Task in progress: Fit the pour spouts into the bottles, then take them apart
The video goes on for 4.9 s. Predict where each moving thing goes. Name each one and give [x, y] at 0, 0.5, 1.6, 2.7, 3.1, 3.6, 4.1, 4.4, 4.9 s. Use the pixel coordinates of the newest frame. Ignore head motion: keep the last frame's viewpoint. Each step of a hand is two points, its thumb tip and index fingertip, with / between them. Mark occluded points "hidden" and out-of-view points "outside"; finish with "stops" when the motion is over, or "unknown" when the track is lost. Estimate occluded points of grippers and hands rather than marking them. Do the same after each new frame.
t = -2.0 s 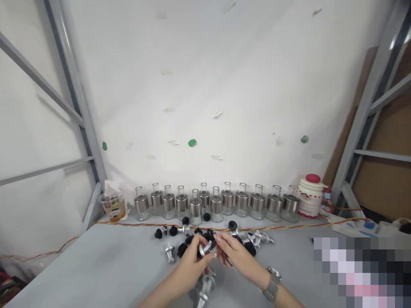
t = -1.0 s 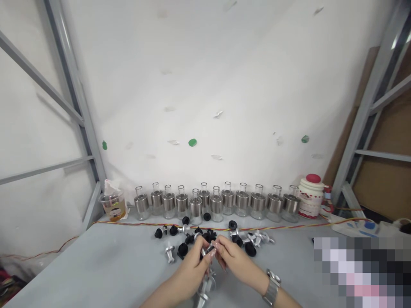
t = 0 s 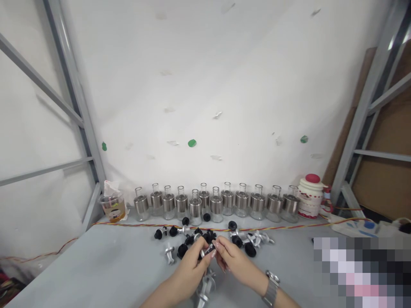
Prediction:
silver pour spout with black stopper: [207, 251] [206, 252] [206, 256] [155, 225] [154, 224] [149, 229] stops
silver pour spout: hidden hidden hidden [200, 262] [200, 262] [209, 255] [215, 243] [214, 242] [209, 247]
black rubber stopper: hidden hidden hidden [182, 251] [182, 251] [181, 242] [189, 227] [204, 242] [202, 246]
left hand: [213, 251]/[211, 257] [213, 252]/[210, 259] [206, 241]/[205, 251] [158, 223]/[154, 222] [159, 225]/[153, 224] [189, 250]/[185, 241] [189, 223]/[192, 224] [201, 235]/[205, 236] [208, 241]/[211, 234]
right hand: [215, 241]/[217, 254] [215, 242]/[217, 257] [213, 245]/[214, 261] [214, 246]/[212, 252] [210, 259]/[201, 252] [219, 260]/[204, 251] [217, 244]/[216, 243] [218, 240]/[219, 238] [215, 251]/[207, 247]

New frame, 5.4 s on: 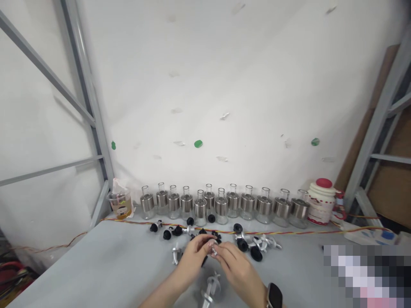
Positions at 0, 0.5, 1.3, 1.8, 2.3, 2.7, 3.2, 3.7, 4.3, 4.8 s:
silver pour spout: [213, 249] [213, 242] [217, 250] [212, 251] [214, 248] [196, 234] [190, 232] [196, 235] [198, 240] [204, 242]
black rubber stopper: [208, 242] [209, 238] [212, 244] [205, 242] [199, 240] [193, 238] [194, 241] [194, 244] [197, 249] [201, 247]
left hand: [214, 243]/[216, 238] [212, 242]/[207, 222] [211, 248]/[217, 236] [209, 247]/[213, 234] [210, 250]/[215, 236] [194, 229]/[201, 229] [189, 220]/[195, 230] [194, 221]/[201, 238] [199, 229]/[203, 243] [214, 244]/[212, 243]
right hand: [219, 256]/[210, 250] [219, 251]/[215, 251] [216, 252]/[216, 259] [213, 259]/[216, 265] [215, 257]/[216, 269] [225, 250]/[218, 252] [224, 249]/[216, 250] [225, 249]/[220, 250] [226, 249]/[222, 243] [228, 248]/[224, 251]

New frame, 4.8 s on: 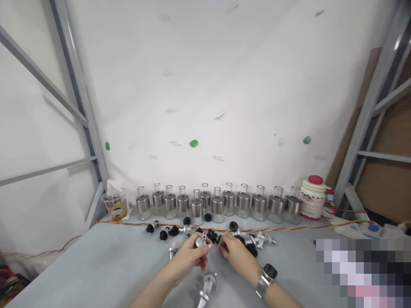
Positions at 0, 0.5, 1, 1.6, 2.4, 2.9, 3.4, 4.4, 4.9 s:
silver pour spout: [200, 241] [205, 244] [210, 247] [206, 245] [196, 233] [199, 247] [200, 247] [205, 248] [206, 249]
black spout flip lid: hidden hidden hidden hidden [217, 239] [214, 242] [215, 246] [213, 244] [211, 247]
left hand: [210, 243]/[208, 242] [216, 249]/[208, 253] [215, 244]/[216, 258] [203, 231]/[210, 255] [201, 233]/[200, 232] [210, 245]/[211, 241] [212, 244]/[209, 250] [209, 248]/[210, 251] [210, 248]/[212, 253]
right hand: [224, 246]/[220, 249] [221, 246]/[219, 245] [215, 238]/[215, 239] [217, 239]/[211, 241] [221, 245]/[219, 245] [221, 236]/[222, 228] [218, 244]/[217, 235] [219, 235]/[218, 245] [215, 239]/[219, 253]

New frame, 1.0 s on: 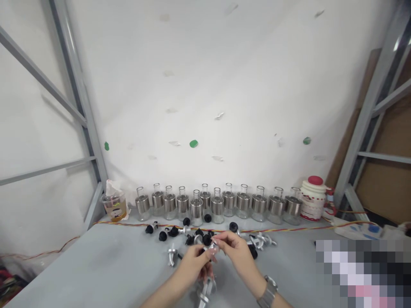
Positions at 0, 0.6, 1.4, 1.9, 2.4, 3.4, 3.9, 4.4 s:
silver pour spout: [209, 248] [206, 247] [196, 234] [198, 248] [200, 248] [204, 249] [206, 250] [209, 251]
black spout flip lid: hidden hidden [217, 240] [214, 244] [215, 247] stops
left hand: [215, 245]/[215, 259] [203, 232]/[210, 257] [201, 234]/[199, 233] [210, 246]/[210, 242] [211, 245]/[209, 251] [209, 249]/[209, 252] [209, 250]/[212, 254] [211, 251]/[213, 258]
right hand: [215, 240]/[215, 240] [217, 240]/[210, 242] [221, 246]/[218, 246] [221, 238]/[221, 229] [218, 245]/[217, 236] [219, 237]/[218, 247] [215, 240]/[219, 254] [214, 242]/[218, 256]

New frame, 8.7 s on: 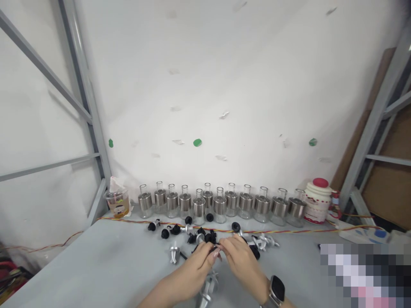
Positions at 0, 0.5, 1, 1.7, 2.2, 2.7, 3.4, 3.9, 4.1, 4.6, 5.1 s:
silver pour spout: [215, 254] [215, 255] [210, 259] [174, 229] [170, 239] stops
silver pour spout: [212, 281] [212, 281] [212, 281] [212, 281] [213, 279] [218, 245] [219, 245] [214, 243] [214, 244] [213, 249] [211, 250]
black rubber stopper: hidden hidden hidden hidden hidden [188, 223] [213, 245] [208, 242] [209, 244] [208, 249] [207, 250]
left hand: [216, 252]/[222, 257] [216, 251]/[224, 257] [213, 246]/[216, 255] [179, 225]/[172, 223] [191, 236]/[195, 230] [188, 230]/[193, 226] [211, 246]/[211, 245] [205, 234]/[206, 243] [206, 240]/[208, 251] [204, 244]/[210, 255] [205, 245]/[210, 252]
right hand: [224, 245]/[219, 251] [225, 249]/[218, 250] [223, 248]/[218, 254] [218, 268]/[209, 268] [217, 288]/[209, 276] [216, 244]/[217, 246] [221, 238]/[216, 245] [217, 239]/[217, 244] [218, 237]/[219, 250] [216, 246]/[224, 263] [215, 247]/[220, 264]

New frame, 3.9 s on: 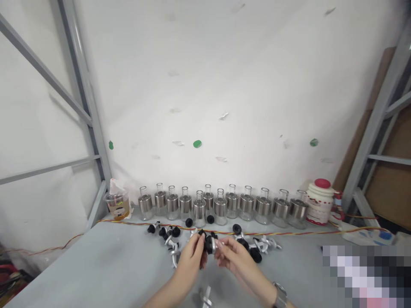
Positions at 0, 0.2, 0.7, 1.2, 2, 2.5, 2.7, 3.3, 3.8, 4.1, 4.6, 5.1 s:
silver pour spout: [215, 246] [214, 246] [213, 252] [212, 253] [212, 252] [219, 242] [215, 249] [211, 244] [209, 240] [207, 238] [188, 220] [189, 218]
black rubber stopper: [209, 245] [210, 246] [209, 252] [208, 253] [209, 251] [217, 236] [214, 243] [216, 249] [216, 252] [210, 244] [192, 221] [192, 223]
left hand: [205, 237]/[206, 246] [207, 242]/[208, 254] [205, 246]/[210, 258] [206, 248]/[210, 255] [208, 247]/[210, 249] [201, 230]/[209, 255] [207, 236]/[216, 255] [214, 244]/[220, 250] [214, 248]/[219, 253] [210, 239]/[215, 248] [189, 221]/[193, 224] [190, 221]/[190, 218]
right hand: [218, 242]/[218, 247] [218, 239]/[220, 253] [217, 249]/[225, 266] [216, 250]/[221, 268] [216, 248]/[220, 268] [222, 238]/[222, 253] [218, 244]/[221, 262] [220, 242]/[213, 241] [218, 244]/[212, 244] [213, 248]/[206, 238] [217, 252]/[207, 247] [213, 257]/[204, 257]

